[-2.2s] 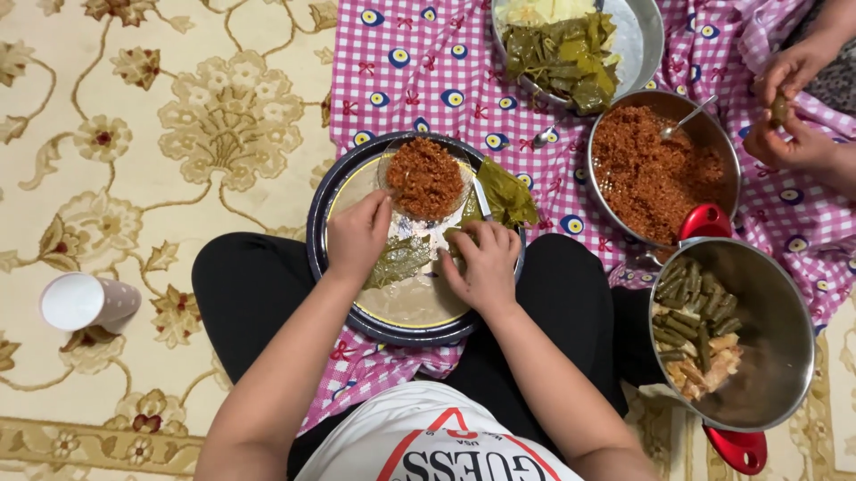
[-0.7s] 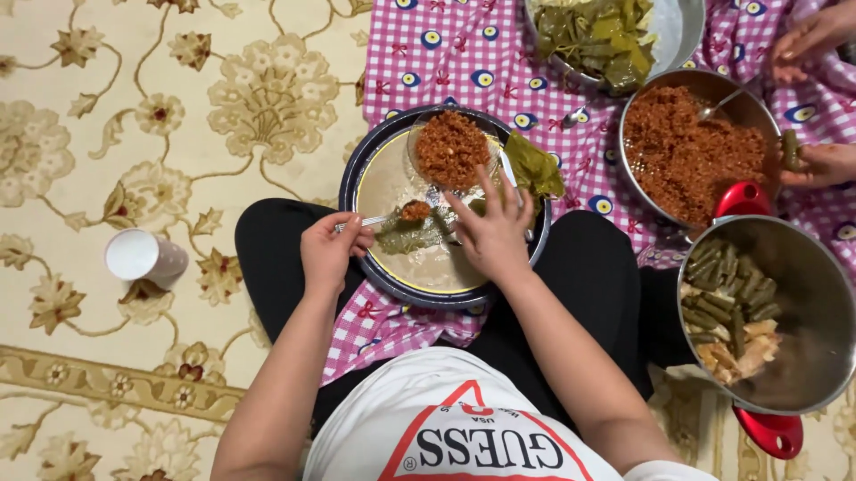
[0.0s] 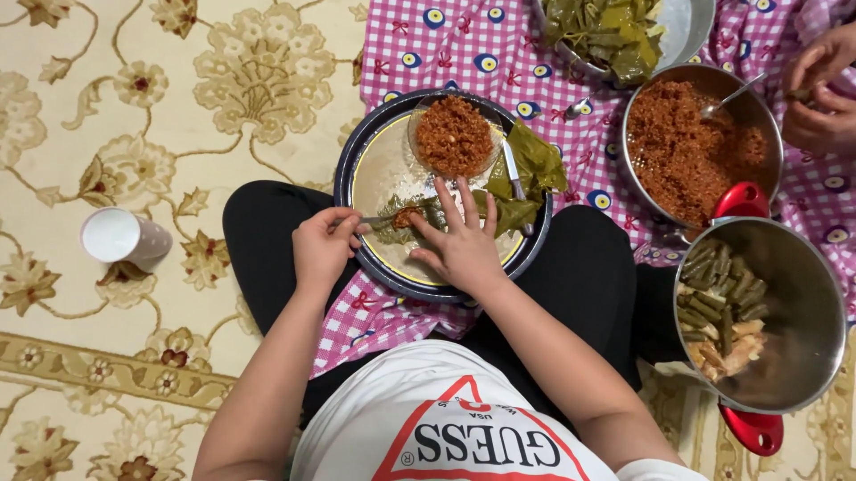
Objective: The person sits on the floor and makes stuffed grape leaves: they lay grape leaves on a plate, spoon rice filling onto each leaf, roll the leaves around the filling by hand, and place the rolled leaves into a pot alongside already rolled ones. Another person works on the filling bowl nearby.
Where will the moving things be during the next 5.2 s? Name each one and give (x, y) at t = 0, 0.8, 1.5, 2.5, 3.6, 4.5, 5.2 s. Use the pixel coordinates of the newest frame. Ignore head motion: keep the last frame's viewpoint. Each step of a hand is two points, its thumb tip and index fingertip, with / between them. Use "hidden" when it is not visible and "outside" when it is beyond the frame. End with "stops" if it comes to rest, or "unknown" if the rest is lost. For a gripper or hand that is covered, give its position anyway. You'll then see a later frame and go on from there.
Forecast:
small metal spoon: (377, 219) (373, 212) (433, 145) (427, 154) stops
small grape leaf: (403, 222) (403, 222) (424, 218) (410, 227) (404, 233) (396, 233) (408, 228)
left hand: (355, 218)/(361, 214) (347, 214)/(353, 210) (416, 144)/(410, 144) (393, 234)/(392, 226) (392, 241)/(399, 240) (369, 252)/(372, 247) (393, 241)/(394, 217)
right hand: (410, 255)/(412, 217) (412, 252)/(413, 219) (434, 238)/(434, 216) (425, 240)/(424, 212) (416, 239)/(417, 232) (406, 257)/(399, 233) (407, 253)/(404, 234)

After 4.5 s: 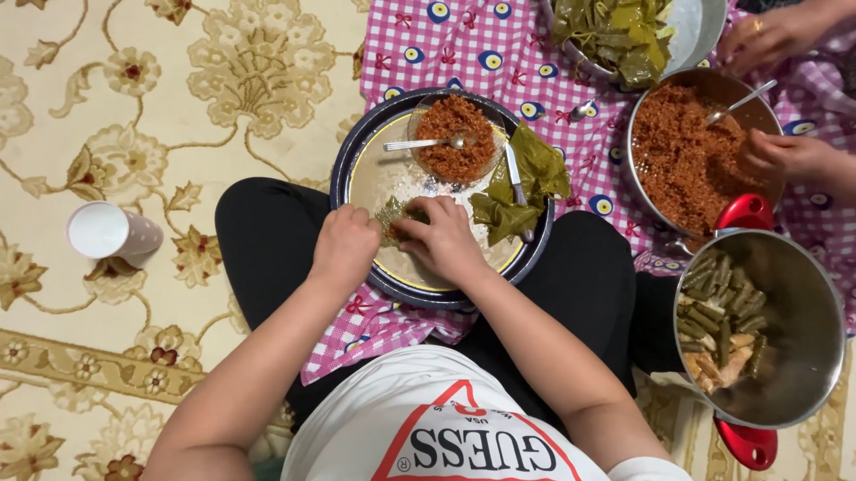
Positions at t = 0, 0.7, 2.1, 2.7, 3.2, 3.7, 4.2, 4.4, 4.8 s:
small grape leaf: (393, 222) (404, 218) (415, 215) (416, 215) (425, 209) stops
bunch of grape leaves: (613, 36) (613, 36) (613, 36) (613, 36) (613, 36) (617, 31) outside outside (589, 2)
left hand: (365, 240)/(368, 236) (389, 229)/(391, 205) (401, 236)/(406, 220) (400, 232)/(404, 223) (410, 226)/(409, 215) (352, 111)/(347, 97) (328, 104)/(321, 94) (318, 103)/(315, 95) (319, 108)/(317, 100)
right hand: (402, 247)/(395, 222) (403, 242)/(400, 223) (422, 237)/(426, 224) (431, 234)/(432, 224) (565, 138)/(572, 126) (619, 88)/(650, 48) (654, 4)/outside (590, 27)/outside (611, 52)/(645, 33)

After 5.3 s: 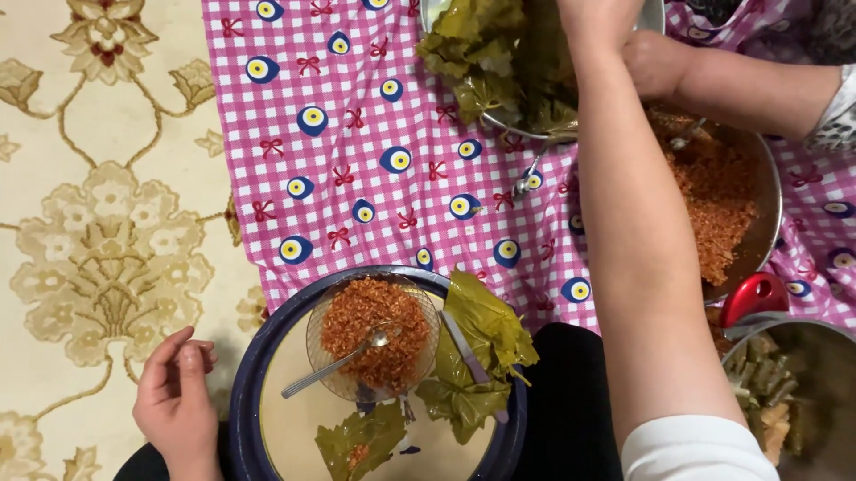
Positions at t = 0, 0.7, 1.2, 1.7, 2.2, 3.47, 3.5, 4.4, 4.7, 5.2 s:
bunch of grape leaves: (479, 47) (501, 49) (490, 49) (493, 54) (493, 52) (478, 47) (478, 47) (499, 61) (521, 59) (516, 53)
left hand: (191, 350)/(187, 332) (196, 351)/(194, 334) (197, 352)/(195, 334) (189, 354)/(192, 337) (196, 353)/(197, 335) (200, 346)/(203, 329) (200, 346)/(203, 328) (206, 343)/(209, 326) (206, 341)/(209, 324) (211, 334)/(213, 316)
right hand: (547, 13)/(562, 1) (492, 105)/(491, 81) (515, 66)/(569, 13) (518, 45)/(551, 7) (514, 66)/(549, 43) (510, 43)/(532, 11) (506, 48)/(527, 7) (553, 43)/(549, 51) (637, 41)/(586, 15) (595, 56)/(622, 31)

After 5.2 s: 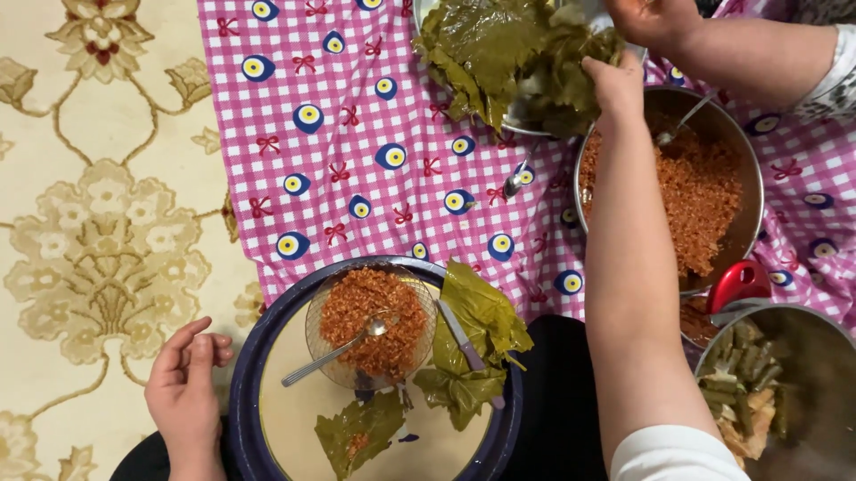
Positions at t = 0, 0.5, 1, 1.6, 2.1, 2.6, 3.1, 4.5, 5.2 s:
small grape leaf: (358, 430) (358, 430) (358, 430) (358, 430) (358, 430) (351, 424) (340, 430) (340, 417) (336, 426)
left hand: (203, 339)/(205, 321) (203, 337)/(204, 319) (206, 332)/(209, 316) (215, 348)/(210, 330) outside/(302, 476) (346, 471)/(339, 442) (337, 469)/(341, 442) (331, 419)/(331, 411) (326, 454)/(330, 439)
right hand: (587, 60)/(612, 36) (641, 60)/(640, 59) (595, 114)/(588, 70) (518, 200)/(519, 170) (402, 425)/(394, 402) (382, 427)/(379, 417) (364, 443)/(353, 437) (358, 461)/(346, 450) (351, 455)/(346, 440)

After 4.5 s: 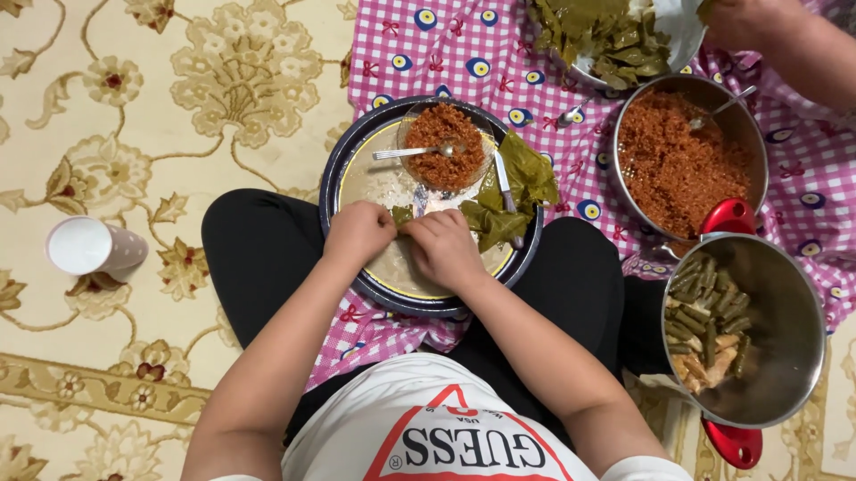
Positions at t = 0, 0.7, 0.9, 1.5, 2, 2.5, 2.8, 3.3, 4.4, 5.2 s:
small grape leaf: (401, 219) (398, 220) (398, 221) (404, 221) (410, 225) (407, 223) hidden hidden (414, 232) (409, 228)
left hand: (390, 226)/(389, 226) (383, 240)/(389, 232) (384, 245)/(389, 234) (390, 233)/(395, 228) (398, 225)/(400, 225) (404, 227)/(400, 221) (393, 240)/(401, 224) (397, 228)/(401, 223) (396, 229)/(400, 235) (407, 232)/(411, 218)

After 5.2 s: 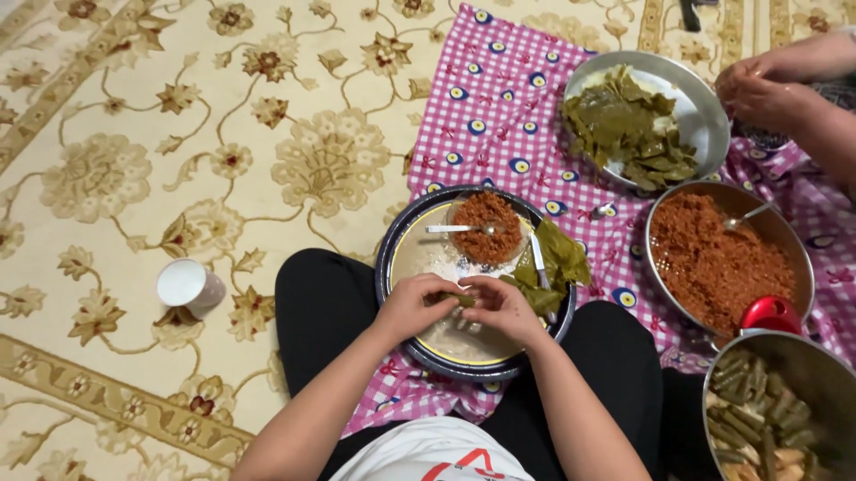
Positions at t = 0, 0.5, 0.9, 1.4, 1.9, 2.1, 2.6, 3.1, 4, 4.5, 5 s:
small grape leaf: (456, 299) (458, 304) (460, 304) (411, 254) (404, 243) stops
large grape leaf: (538, 297) (538, 297) (538, 297) (538, 297) (519, 279) (537, 282) (503, 281) (465, 301) (470, 294) (475, 298) (483, 295)
left hand: (454, 303)/(458, 291) (452, 301)/(454, 294) (456, 310)/(455, 297) (405, 265)/(403, 263) (413, 265)/(407, 258) (451, 284)/(446, 273) (481, 294)/(472, 288) (466, 294)/(466, 284) (440, 282)/(444, 272) (458, 287)/(454, 272) (434, 285)/(435, 278)
right hand: (467, 312)/(459, 290) (468, 304)/(463, 293) (469, 299)/(465, 292) (558, 267)/(564, 259) (526, 289)/(534, 279) (554, 275)/(552, 268) (498, 295)/(498, 277) (499, 292)/(509, 255) (492, 293)/(501, 287) (488, 309)/(508, 297) (506, 297)/(523, 286)

